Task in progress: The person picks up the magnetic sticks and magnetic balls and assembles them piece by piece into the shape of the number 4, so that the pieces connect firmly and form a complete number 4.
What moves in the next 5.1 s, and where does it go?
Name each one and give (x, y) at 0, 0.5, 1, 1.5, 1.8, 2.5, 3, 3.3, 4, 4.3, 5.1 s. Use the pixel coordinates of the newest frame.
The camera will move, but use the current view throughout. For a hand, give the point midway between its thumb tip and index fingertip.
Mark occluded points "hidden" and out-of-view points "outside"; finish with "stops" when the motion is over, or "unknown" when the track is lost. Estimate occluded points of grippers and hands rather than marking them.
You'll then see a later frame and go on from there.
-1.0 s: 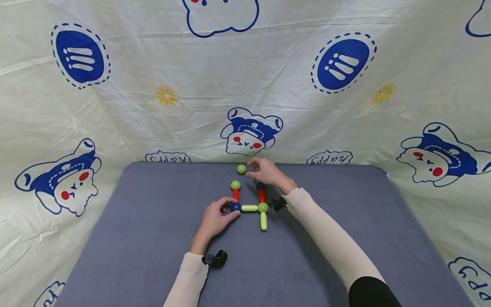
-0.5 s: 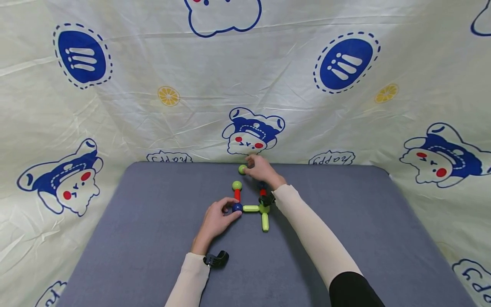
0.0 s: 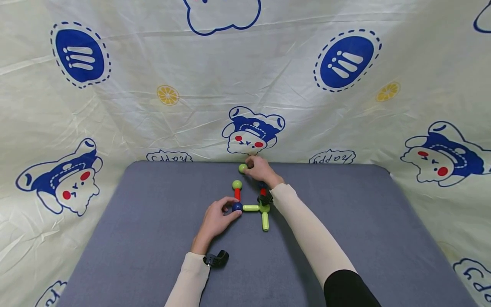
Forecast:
light green magnetic ball: (242, 169) (242, 170) (244, 171) (243, 171) (243, 171) (244, 180) (248, 195) (253, 202) (263, 217) (264, 221) (268, 230)
right hand: (253, 166) (252, 168) (252, 169) (251, 169) (250, 169) (252, 179) (256, 194) (261, 200) (270, 215) (272, 219) (275, 229)

